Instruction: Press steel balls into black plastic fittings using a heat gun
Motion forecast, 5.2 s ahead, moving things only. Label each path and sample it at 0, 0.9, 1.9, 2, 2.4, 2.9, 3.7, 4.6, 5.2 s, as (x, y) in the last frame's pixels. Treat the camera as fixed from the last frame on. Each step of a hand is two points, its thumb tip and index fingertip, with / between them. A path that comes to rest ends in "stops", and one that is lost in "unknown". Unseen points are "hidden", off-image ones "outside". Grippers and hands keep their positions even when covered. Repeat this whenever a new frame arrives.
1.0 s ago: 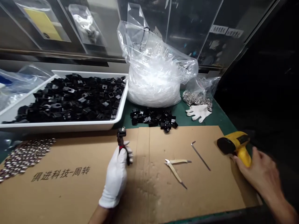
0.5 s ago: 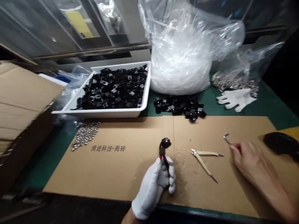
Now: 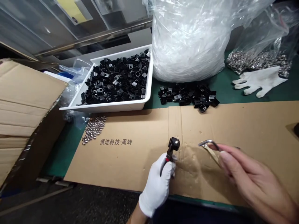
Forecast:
red and black pliers: (168, 159) (173, 164) (180, 165) (181, 164) (182, 162) (182, 164) (184, 165) (182, 164) (182, 162)
black plastic fitting: (174, 144) (182, 149) (186, 149) (187, 148) (186, 146) (187, 148) stops
L-shaped metal hex key: (238, 140) (203, 150) (202, 155) (202, 154) (202, 154) (203, 156) (207, 159) (211, 157) (214, 156)
steel ball stud: (177, 142) (186, 148) (190, 148) (190, 147) (190, 145) (191, 145) (196, 147) (198, 144) (203, 146)
left hand: (171, 161)/(176, 166) (176, 167)/(179, 159) (184, 165)/(187, 177) (184, 164)/(188, 176) (185, 162)/(190, 174) (185, 165)/(188, 180) (188, 169)/(190, 177) (187, 165)/(189, 175) (187, 163)/(190, 173)

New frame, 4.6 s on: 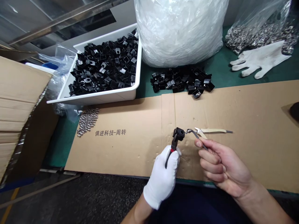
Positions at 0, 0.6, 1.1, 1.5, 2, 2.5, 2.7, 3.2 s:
red and black pliers: (173, 150) (173, 149) (173, 148) (174, 149) (173, 147) (172, 146) (171, 141) (168, 106)
black plastic fitting: (179, 134) (180, 133) (180, 133) (181, 134) (179, 133) (178, 132) (178, 127) (175, 96)
L-shaped metal hex key: (202, 142) (206, 141) (205, 142) (197, 149) (194, 149) (193, 146) (198, 142) (213, 138)
steel ball stud: (188, 131) (192, 132) (193, 134) (188, 137) (187, 135) (187, 133) (193, 131) (208, 126)
left hand: (177, 151)/(179, 160) (177, 149)/(181, 158) (177, 150)/(180, 159) (178, 150)/(179, 160) (177, 149)/(179, 160) (177, 147)/(178, 158) (175, 142)/(175, 153) (172, 108)/(165, 106)
right hand: (204, 140)/(201, 147) (208, 139)/(201, 150) (208, 144)/(197, 151) (198, 153)/(193, 155) (195, 153)/(189, 149) (196, 151)/(189, 145) (200, 148)/(195, 139) (215, 145)/(210, 136)

